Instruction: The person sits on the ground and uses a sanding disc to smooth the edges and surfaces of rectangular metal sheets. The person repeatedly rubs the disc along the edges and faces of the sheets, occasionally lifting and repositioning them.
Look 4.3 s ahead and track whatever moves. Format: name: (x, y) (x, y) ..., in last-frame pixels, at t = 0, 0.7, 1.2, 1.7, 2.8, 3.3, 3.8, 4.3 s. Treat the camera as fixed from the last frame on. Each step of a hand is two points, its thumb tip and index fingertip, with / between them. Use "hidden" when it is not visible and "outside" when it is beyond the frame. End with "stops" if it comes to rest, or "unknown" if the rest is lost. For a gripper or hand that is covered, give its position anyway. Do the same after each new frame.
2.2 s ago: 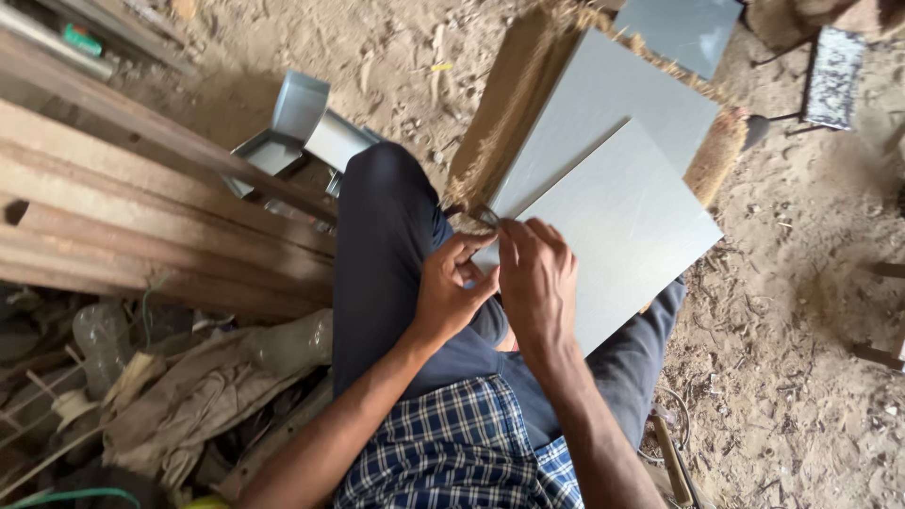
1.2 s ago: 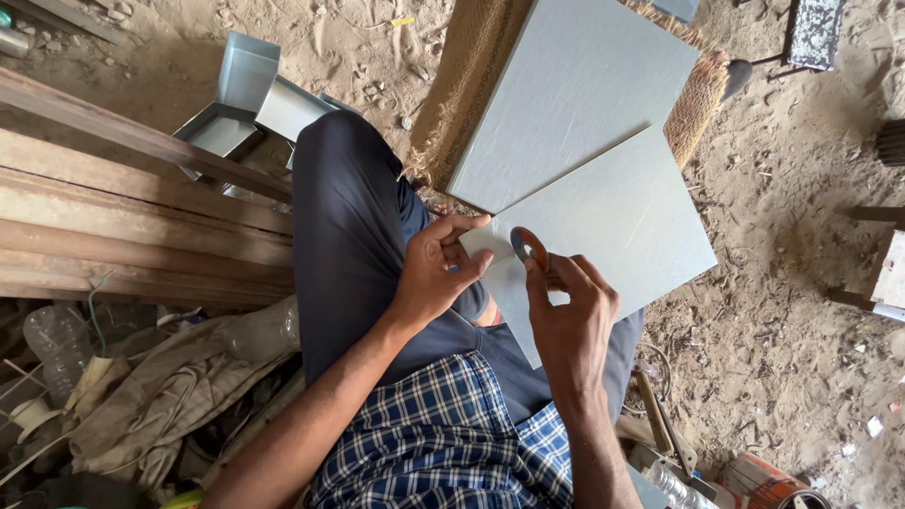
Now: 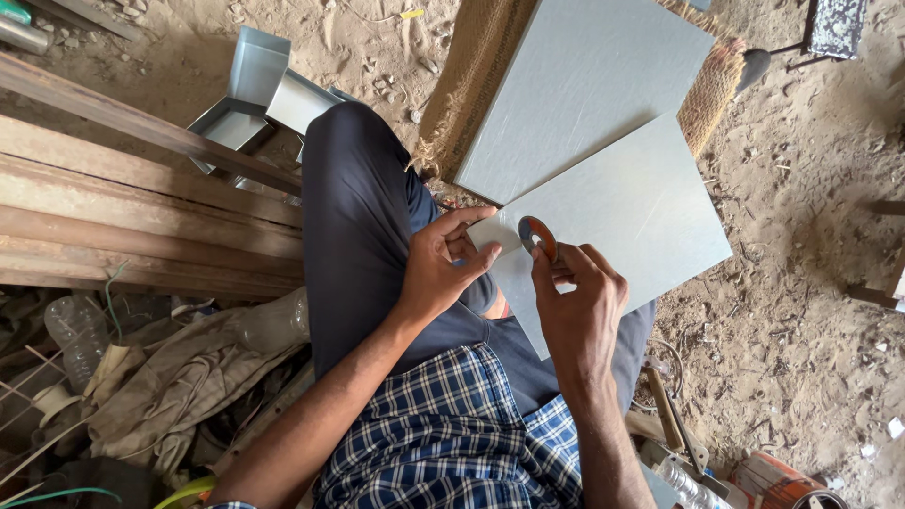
rectangular metal sheet: (601, 235) (598, 239) (594, 235) (609, 241) (714, 243) stops
orange and blue sanding disc: (537, 239) (513, 199) (543, 242) (507, 194) (608, 309) (591, 289) (594, 284) (601, 291)
small square metal piece: (488, 235) (488, 232) (489, 233) (485, 233) (444, 241) (456, 226) (484, 235) (485, 243)
left hand: (498, 250)/(493, 212) (497, 247)/(493, 212) (498, 249)/(494, 213) (498, 249)/(496, 215) (438, 246)/(451, 243) (452, 237)/(451, 234) (466, 235)/(465, 224) (473, 239)/(464, 227)
right hand: (536, 255)/(544, 249) (517, 216)/(520, 210) (540, 263)/(546, 254) (512, 218)/(516, 209) (609, 310)/(606, 302) (588, 298)/(587, 292) (591, 290)/(593, 299) (598, 297)/(602, 295)

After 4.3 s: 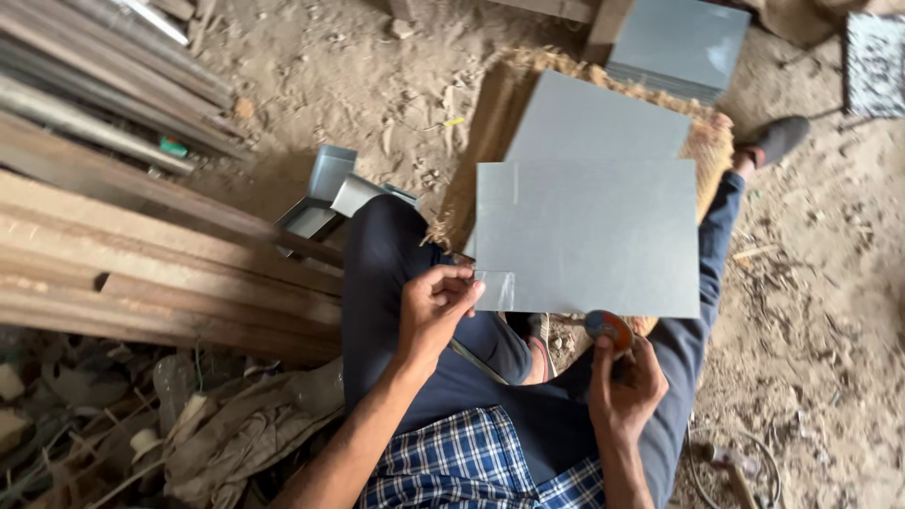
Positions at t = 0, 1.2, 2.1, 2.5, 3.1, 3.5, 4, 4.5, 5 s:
rectangular metal sheet: (587, 236) (587, 236) (587, 236) (587, 236) (587, 236) (567, 228) (553, 216) (567, 217) (570, 219)
orange and blue sanding disc: (608, 331) (610, 330) (610, 327) (611, 326) (611, 325) (589, 342) (537, 299) (515, 319) (525, 323)
left hand: (481, 286)/(475, 278) (479, 285)/(471, 285) (477, 281)/(474, 281) (480, 282)/(476, 280) (466, 268)/(473, 279) (498, 284)/(497, 279) (496, 279)/(496, 288) (509, 280)/(502, 297) (510, 278)/(502, 297)
right hand: (605, 336)/(611, 336) (605, 338)/(612, 336) (606, 330)/(611, 334) (605, 331)/(611, 332) (607, 330)/(612, 334) (587, 331)/(599, 356) (526, 307)/(545, 284) (508, 318)/(524, 332) (519, 320)/(536, 333)

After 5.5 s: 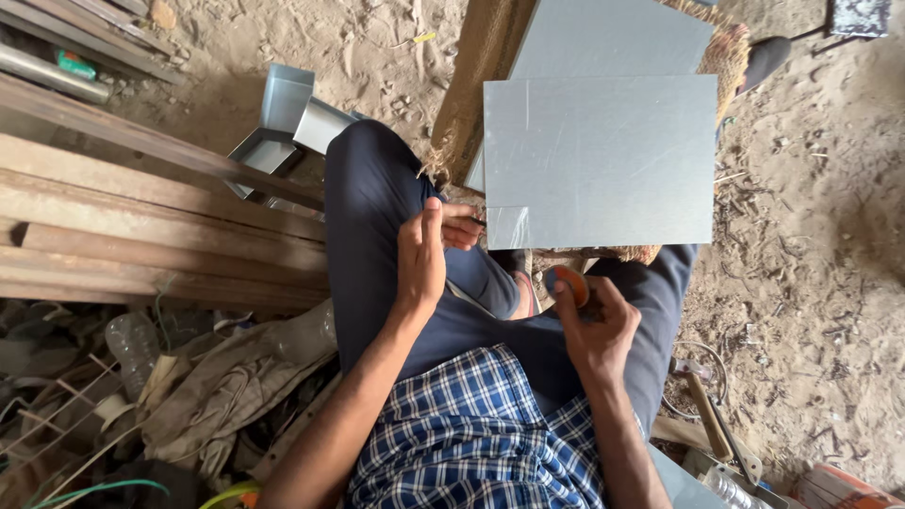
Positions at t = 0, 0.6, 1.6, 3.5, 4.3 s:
rectangular metal sheet: (600, 161) (600, 161) (596, 164) (588, 185) (578, 178)
orange and blue sanding disc: (566, 287) (580, 287) (541, 246) hidden hidden
left hand: (430, 201)/(470, 212) (461, 226)/(480, 221) (511, 227)/(499, 254) (507, 245)/(508, 252) (499, 239)/(487, 264)
right hand: (559, 285)/(569, 288) (574, 285)/(582, 282) (539, 246)/(545, 218) (555, 234)/(570, 220) (550, 270)/(565, 238)

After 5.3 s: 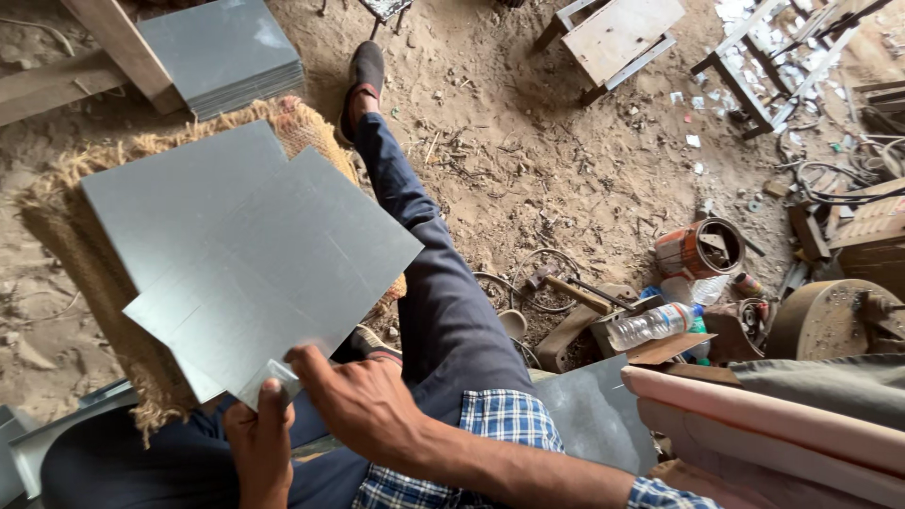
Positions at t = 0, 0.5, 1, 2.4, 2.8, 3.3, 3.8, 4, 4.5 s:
rectangular metal sheet: (276, 280) (276, 282) (279, 280) (272, 286) (285, 300) (301, 310) (287, 318) (282, 323) (271, 328)
orange and blue sanding disc: hidden hidden hidden (298, 295) (367, 324) (265, 359) (237, 372) (229, 374) (223, 381)
small square metal piece: (269, 386) (270, 383) (276, 381) (272, 389) (263, 400) (251, 396) (242, 396) (242, 397) (234, 402)
left hand: (270, 381)/(281, 419) (273, 381)/(286, 413) (277, 378)/(287, 415) (265, 386)/(290, 405) (255, 389)/(244, 384) (249, 384)/(214, 392) (248, 388)/(215, 393) (245, 388)/(220, 393) (240, 391)/(214, 391)
right hand: (310, 382)/(304, 357) (311, 385)/(302, 359) (316, 380)/(307, 356) (284, 302)/(293, 289) (369, 327)/(375, 318) (269, 364)/(262, 356) (243, 375)/(232, 370) (236, 377)/(228, 371) (233, 386)/(208, 382)

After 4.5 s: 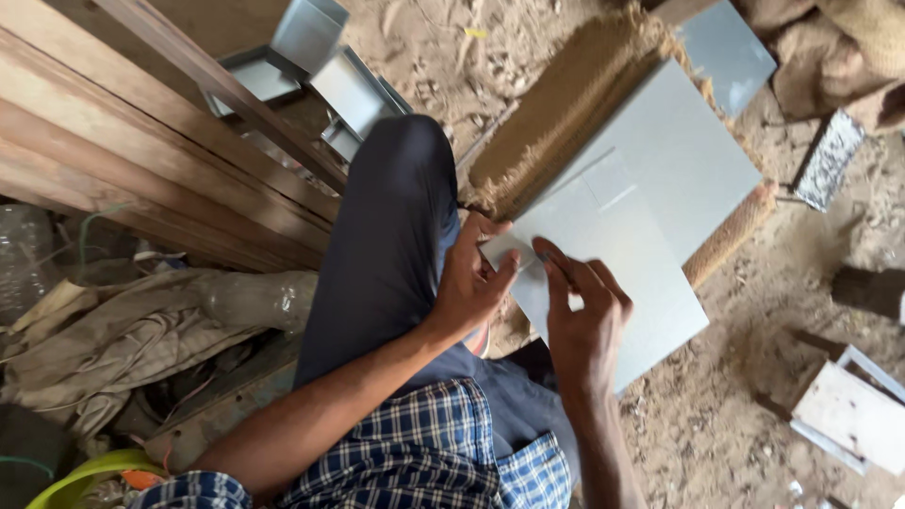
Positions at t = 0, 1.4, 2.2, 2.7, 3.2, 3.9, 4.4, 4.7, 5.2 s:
rectangular metal sheet: (594, 271) (595, 270) (576, 276) (604, 288) (607, 295) (610, 302) (605, 297) stops
orange and blue sanding disc: (552, 256) (546, 250) (638, 218) (649, 216) (659, 228) (660, 238) (653, 233) stops
small square metal piece: (505, 253) (502, 247) (457, 203) (625, 272) (626, 260) (632, 270) stops
left hand: (518, 256)/(510, 232) (510, 246)/(499, 224) (456, 208)/(452, 217) (620, 267)/(600, 269) (628, 252)/(608, 263) (638, 264)/(617, 268) stops
right hand: (549, 266)/(546, 242) (542, 256)/(541, 232) (637, 227)/(630, 233) (641, 221)/(644, 249) (626, 253)/(658, 240) (635, 255)/(657, 253) (629, 252)/(653, 244) stops

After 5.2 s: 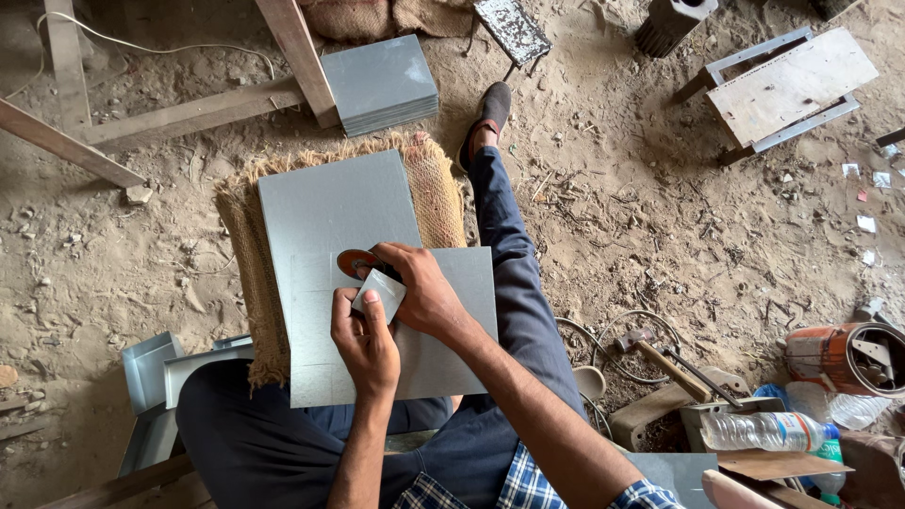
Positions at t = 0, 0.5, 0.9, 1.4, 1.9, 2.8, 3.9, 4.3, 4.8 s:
rectangular metal sheet: (394, 325) (393, 326) (392, 325) (391, 324) (388, 323) (389, 324) (385, 312) (374, 300) (336, 275)
orange and blue sanding disc: (359, 264) (359, 264) (358, 263) (356, 264) (354, 264) (354, 264) (409, 263) (363, 310) (327, 274)
small square metal piece: (379, 296) (379, 295) (379, 294) (378, 295) (376, 294) (376, 295) (358, 236) (311, 329) (327, 371)
left hand: (370, 294)/(378, 303) (369, 293)/(377, 303) (369, 294)/(376, 302) (368, 292)/(375, 302) (365, 293)/(373, 302) (365, 294)/(373, 303) (367, 229)/(370, 244) (300, 331)/(315, 326) (325, 382)/(321, 376)
right hand: (363, 294)/(372, 266) (363, 292)/(372, 262) (359, 291)/(374, 268) (361, 292)/(370, 264) (358, 292)/(369, 266) (353, 290)/(370, 272) (402, 265)/(403, 272) (364, 307)/(360, 293) (323, 277)/(317, 268)

